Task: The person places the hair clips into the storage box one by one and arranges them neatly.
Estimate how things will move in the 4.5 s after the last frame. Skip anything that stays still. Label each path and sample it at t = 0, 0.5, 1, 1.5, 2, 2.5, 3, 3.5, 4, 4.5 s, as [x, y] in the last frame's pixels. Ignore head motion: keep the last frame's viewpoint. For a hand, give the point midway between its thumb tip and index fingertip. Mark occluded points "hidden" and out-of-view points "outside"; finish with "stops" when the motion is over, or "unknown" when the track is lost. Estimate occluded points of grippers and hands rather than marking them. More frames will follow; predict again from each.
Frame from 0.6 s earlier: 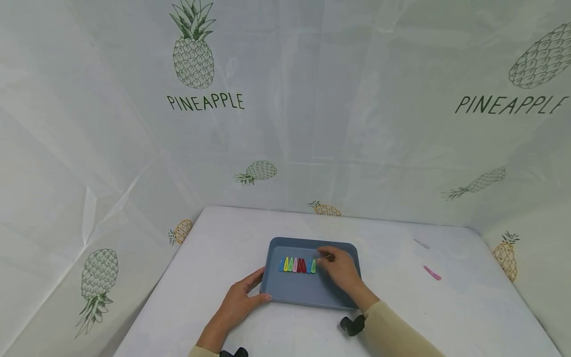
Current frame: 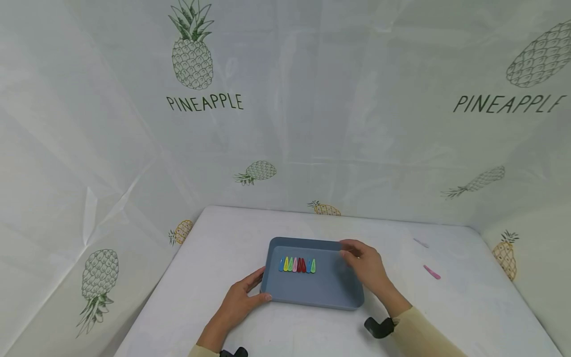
right hand: [344, 251] [387, 248] [434, 261] [442, 267] [443, 268] [441, 268] [435, 268] stops

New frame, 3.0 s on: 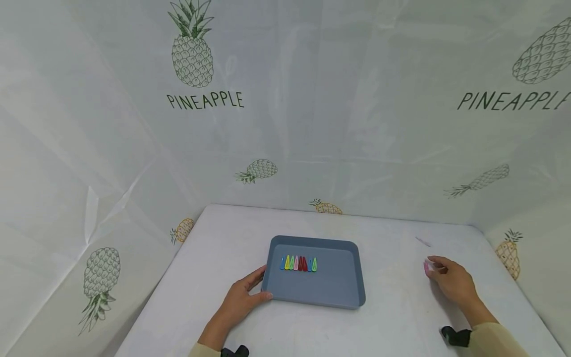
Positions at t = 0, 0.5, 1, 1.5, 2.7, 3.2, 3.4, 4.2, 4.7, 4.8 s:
bright pink hair clip: [426, 268] [426, 267] [426, 268] [427, 268] [419, 261] [406, 256] [400, 254] [379, 248] [362, 248] [358, 248]
right hand: [437, 267] [436, 268] [436, 269] [436, 268] [427, 260] [413, 254] [407, 252] [385, 245] [367, 244] [364, 244]

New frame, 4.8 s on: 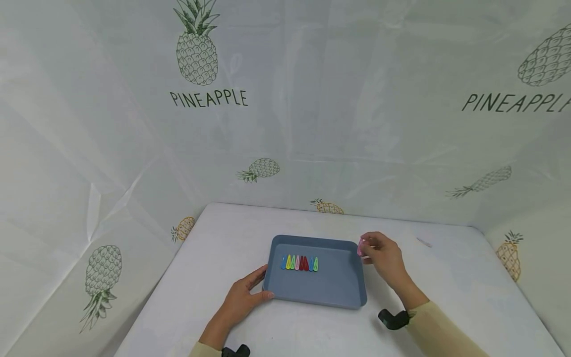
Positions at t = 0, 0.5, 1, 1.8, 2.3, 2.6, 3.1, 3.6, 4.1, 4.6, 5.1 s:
bright pink hair clip: [360, 248] [345, 249] [332, 255] [324, 262] stops
right hand: [366, 244] [349, 246] [336, 253] [328, 259] [325, 262] [323, 263] [323, 264] [323, 264] [323, 264] [322, 263] [324, 259]

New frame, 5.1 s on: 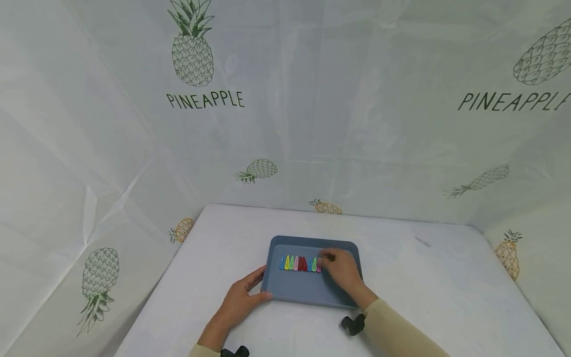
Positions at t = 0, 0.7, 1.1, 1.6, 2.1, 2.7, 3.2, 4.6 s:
right hand: [322, 260] [346, 245] [374, 239] [408, 235] [436, 237] [433, 241] stops

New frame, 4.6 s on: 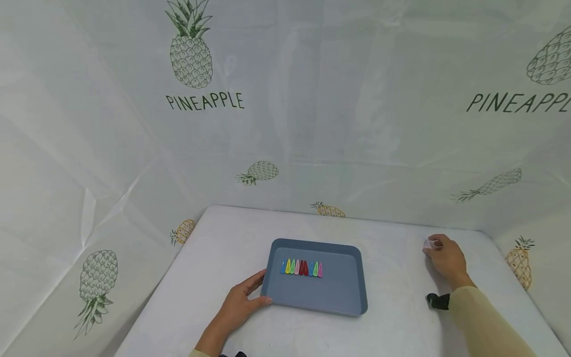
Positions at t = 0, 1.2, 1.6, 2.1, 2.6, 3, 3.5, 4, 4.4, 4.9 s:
pale lavender hair clip: [427, 245] [427, 248] [418, 247] [396, 250] [374, 252] [355, 253] [336, 262] [328, 268] stops
right hand: [437, 248] [436, 245] [423, 245] [402, 246] [378, 248] [360, 250] [341, 259] [332, 266] [330, 267] [329, 270]

